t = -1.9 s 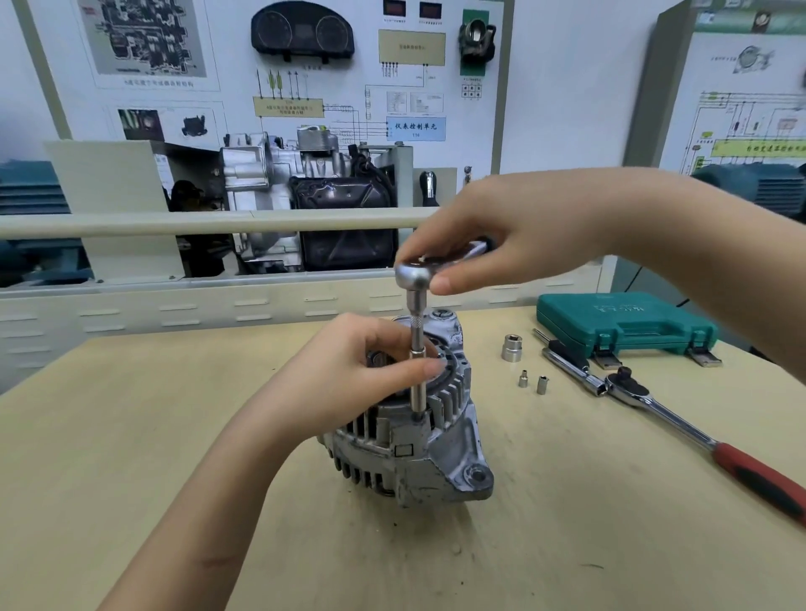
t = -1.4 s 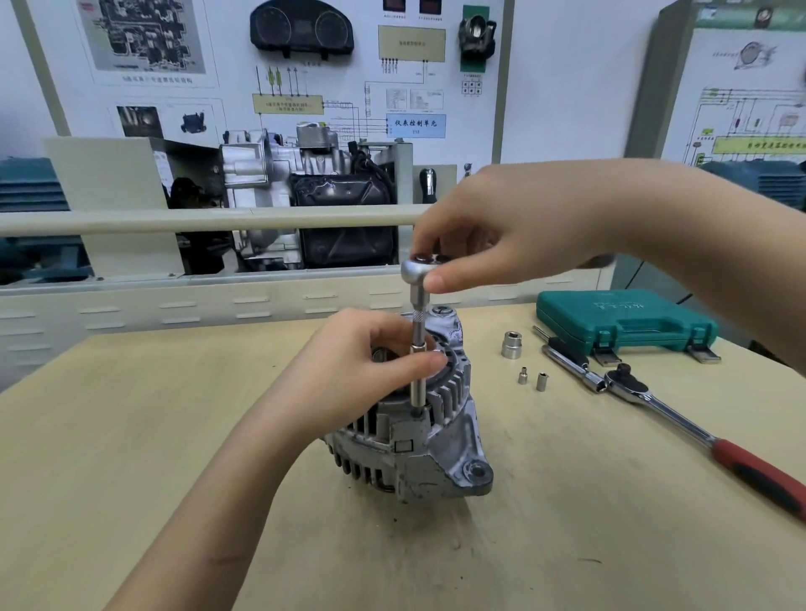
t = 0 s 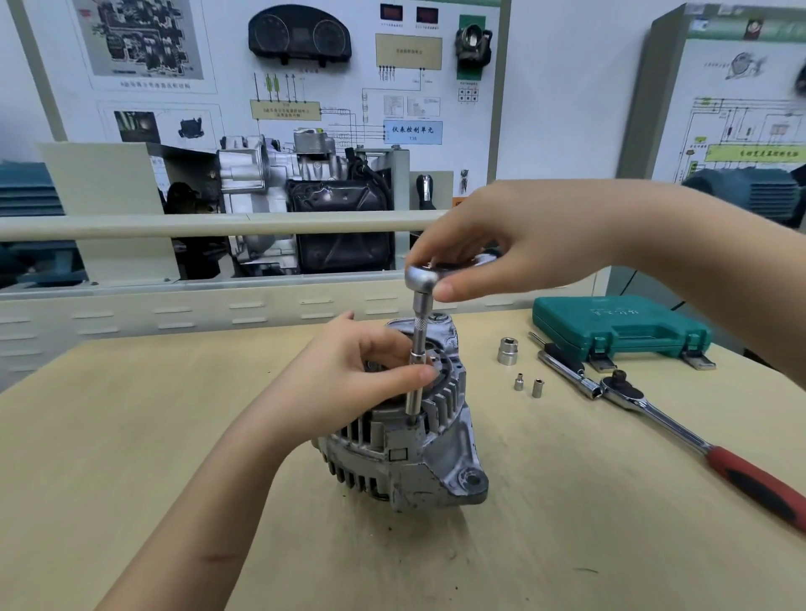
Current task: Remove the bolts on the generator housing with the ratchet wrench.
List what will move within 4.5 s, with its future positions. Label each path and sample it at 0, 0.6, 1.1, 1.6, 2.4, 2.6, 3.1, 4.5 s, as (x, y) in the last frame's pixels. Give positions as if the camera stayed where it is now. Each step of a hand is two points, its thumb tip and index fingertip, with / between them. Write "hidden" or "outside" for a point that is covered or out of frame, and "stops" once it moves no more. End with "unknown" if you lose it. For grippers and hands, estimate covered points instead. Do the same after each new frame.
left hand: (445, 371)/(437, 374) (439, 372)/(440, 367) (447, 366)/(446, 368) (451, 361)/(439, 376) (441, 369)/(431, 375) (451, 374)/(411, 380) (450, 363)/(398, 383) (450, 369)/(407, 390)
right hand: (416, 291)/(395, 291) (413, 291)/(405, 295) (421, 287)/(435, 296) (419, 288)/(424, 296) (400, 292)/(413, 292) (398, 308)/(430, 298) (392, 309)/(418, 293) (382, 303)/(418, 292)

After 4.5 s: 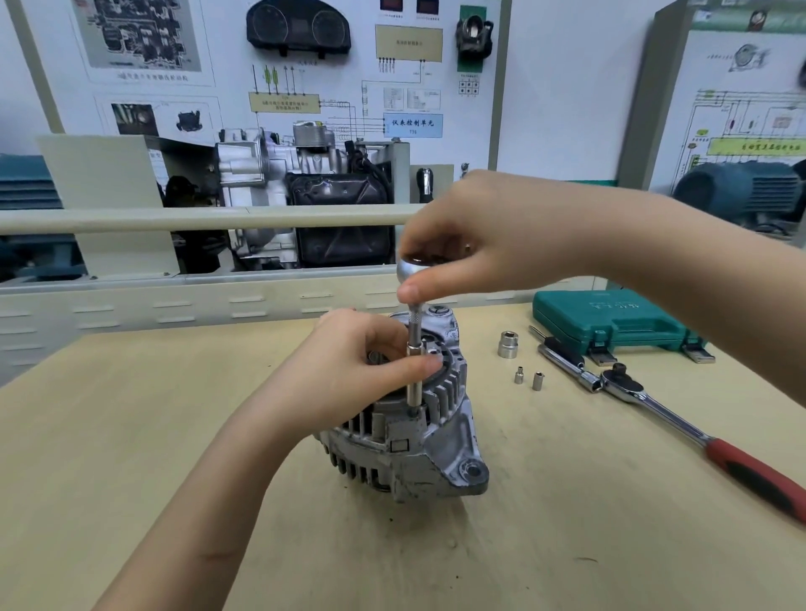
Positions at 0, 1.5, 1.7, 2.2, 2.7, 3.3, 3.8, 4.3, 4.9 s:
ratchet wrench with green-gray handle and socket extension: (413, 268) (408, 271) (413, 268) (413, 268) (427, 276) (409, 274) (423, 272) stops
left hand: (451, 360)/(408, 381) (437, 354)/(431, 363) (443, 354)/(414, 373) (442, 351)/(421, 367) (443, 350)/(432, 352) (439, 376)/(429, 382) (434, 381)/(415, 384) (440, 372)/(439, 388) (435, 389)/(427, 370)
right hand: (383, 293)/(420, 283) (380, 289)/(364, 280) (370, 294)/(383, 285) (371, 296)/(365, 270) (424, 316)/(422, 338) (434, 252)/(370, 287) (454, 255)/(381, 261) (463, 258)/(408, 241) (453, 255)/(399, 242)

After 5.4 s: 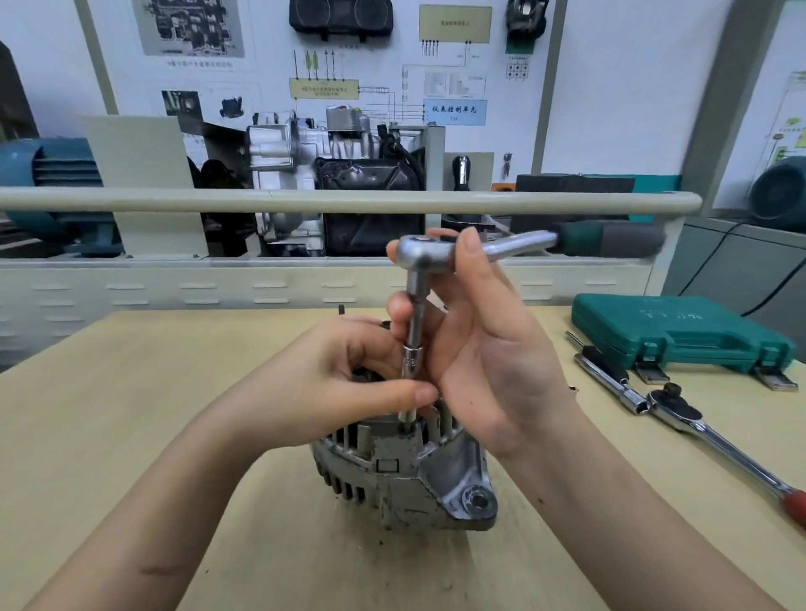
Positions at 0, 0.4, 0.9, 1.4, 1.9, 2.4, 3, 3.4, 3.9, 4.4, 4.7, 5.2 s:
ratchet wrench with green-gray handle and socket extension: (427, 253) (446, 253) (426, 258) (427, 260) (446, 258) (448, 257) (446, 257) (437, 260) (444, 258) (462, 235) (571, 160) (627, 132)
long dark bolt: hidden hidden hidden hidden hidden hidden hidden hidden hidden hidden (384, 367) (236, 469)
left hand: (437, 397)/(397, 392) (428, 392)/(404, 399) (428, 397)/(416, 388) (444, 411)/(427, 397) (446, 398)/(423, 393) (445, 396)/(419, 399) (424, 439)/(408, 402) (439, 433)/(424, 404) (451, 408)/(427, 398) (439, 402)/(429, 381) (385, 338)/(388, 277) (233, 441)/(246, 421)
right hand: (459, 229)/(400, 227) (477, 229)/(415, 247) (466, 237)/(390, 242) (460, 237)/(398, 253) (475, 236)/(422, 234) (481, 239)/(416, 242) (489, 233)/(408, 242) (466, 243)/(419, 243) (472, 244)/(433, 233) (498, 221)/(449, 220) (641, 152)/(554, 158) (691, 104)/(606, 122)

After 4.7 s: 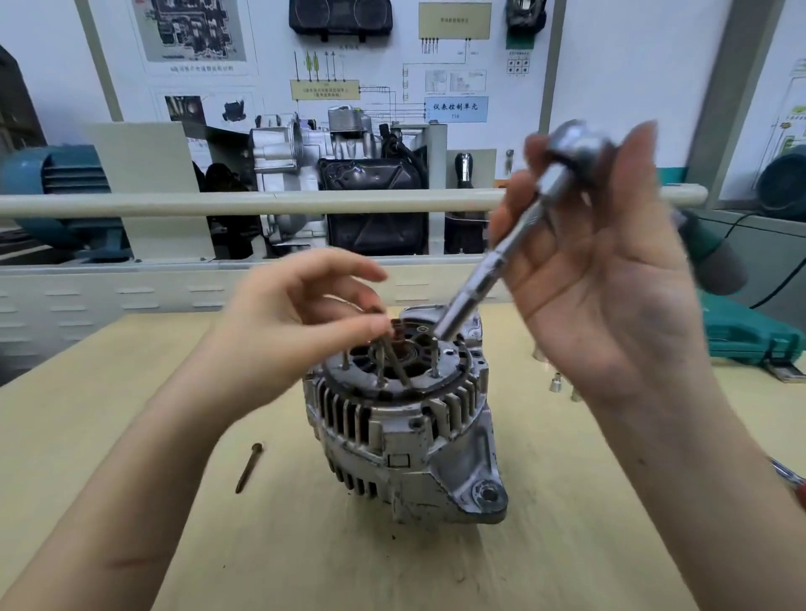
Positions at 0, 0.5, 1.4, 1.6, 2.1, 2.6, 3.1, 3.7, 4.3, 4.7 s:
ratchet wrench with green-gray handle and socket extension: (576, 156) (631, 127) (630, 131) (631, 130) (622, 136) (622, 136) (632, 129) (605, 142) (558, 171) (489, 219)
long dark bolt: (395, 363) (249, 468) (275, 474) (275, 480) (255, 471) hidden hidden (261, 466) stops
long dark bolt: (249, 467) (249, 467) (249, 467) (249, 467) (248, 472) (241, 472) (228, 472) stops
left hand: (395, 335)/(397, 276) (245, 440)/(257, 420) (310, 421)/(301, 399) (299, 477)/(277, 433) (261, 453)/(277, 444) (339, 324)/(380, 348) (331, 338)/(371, 357) (346, 398)/(336, 354) (431, 449)/(335, 348) (439, 464)/(390, 368)
right hand: (645, 147)/(559, 156) (694, 99)/(609, 118) (718, 118)/(618, 123) (722, 115)/(615, 122) (710, 122)/(603, 129) (673, 110)/(594, 133) (681, 107)/(613, 127) (664, 100)/(582, 138) (616, 143)/(546, 162) (515, 202)/(487, 218)

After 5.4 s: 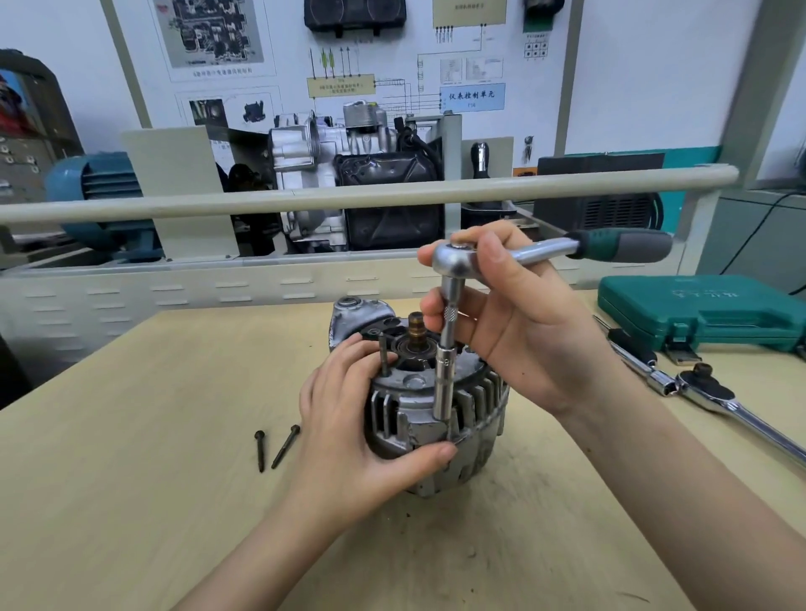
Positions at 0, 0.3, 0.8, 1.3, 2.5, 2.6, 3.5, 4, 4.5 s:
ratchet wrench with green-gray handle and socket extension: (458, 261) (447, 260) (442, 262) (434, 266) (432, 256) (429, 258) (417, 262) stops
left hand: (451, 441)/(398, 354) (431, 353)/(441, 340) (445, 371)/(447, 379) (445, 373)/(437, 370) (441, 375)/(452, 368) (435, 380)/(436, 383) (450, 390)/(414, 393) (451, 384)/(400, 402) (446, 392)/(414, 407)
right hand: (480, 247)/(455, 250) (470, 230)/(415, 256) (446, 257)/(456, 253) (430, 245)/(450, 255) (464, 199)/(409, 253) (461, 198)/(404, 246) (451, 223)/(383, 248) (443, 233)/(392, 224) (447, 223)/(368, 246)

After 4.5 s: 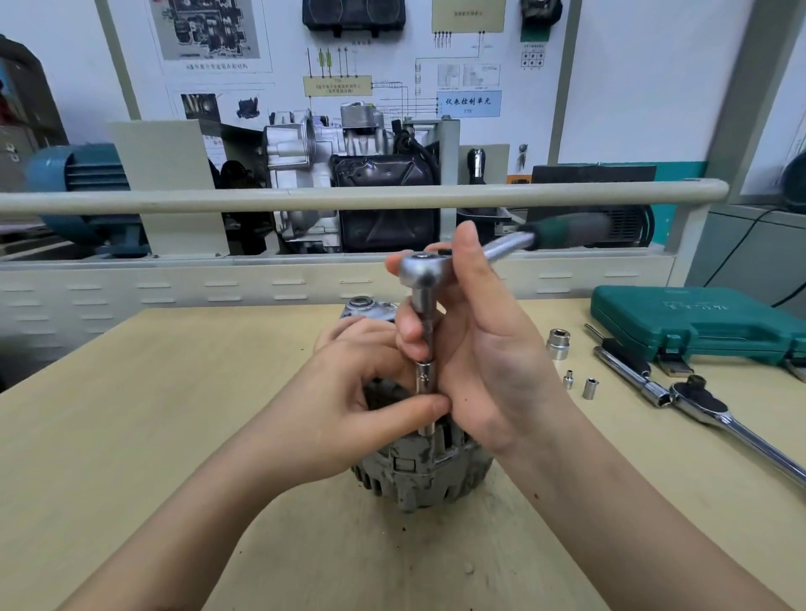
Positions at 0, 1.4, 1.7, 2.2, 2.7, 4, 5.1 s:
left hand: (454, 406)/(419, 421) (460, 419)/(422, 428) (455, 417)/(419, 427) (459, 422)/(425, 424) (460, 415)/(416, 428) (457, 407)/(419, 416) (453, 410)/(417, 418)
right hand: (462, 232)/(373, 252) (470, 231)/(385, 250) (468, 232)/(396, 240) (463, 229)/(393, 254) (462, 226)/(406, 265) (471, 230)/(411, 228) (469, 225)/(410, 265)

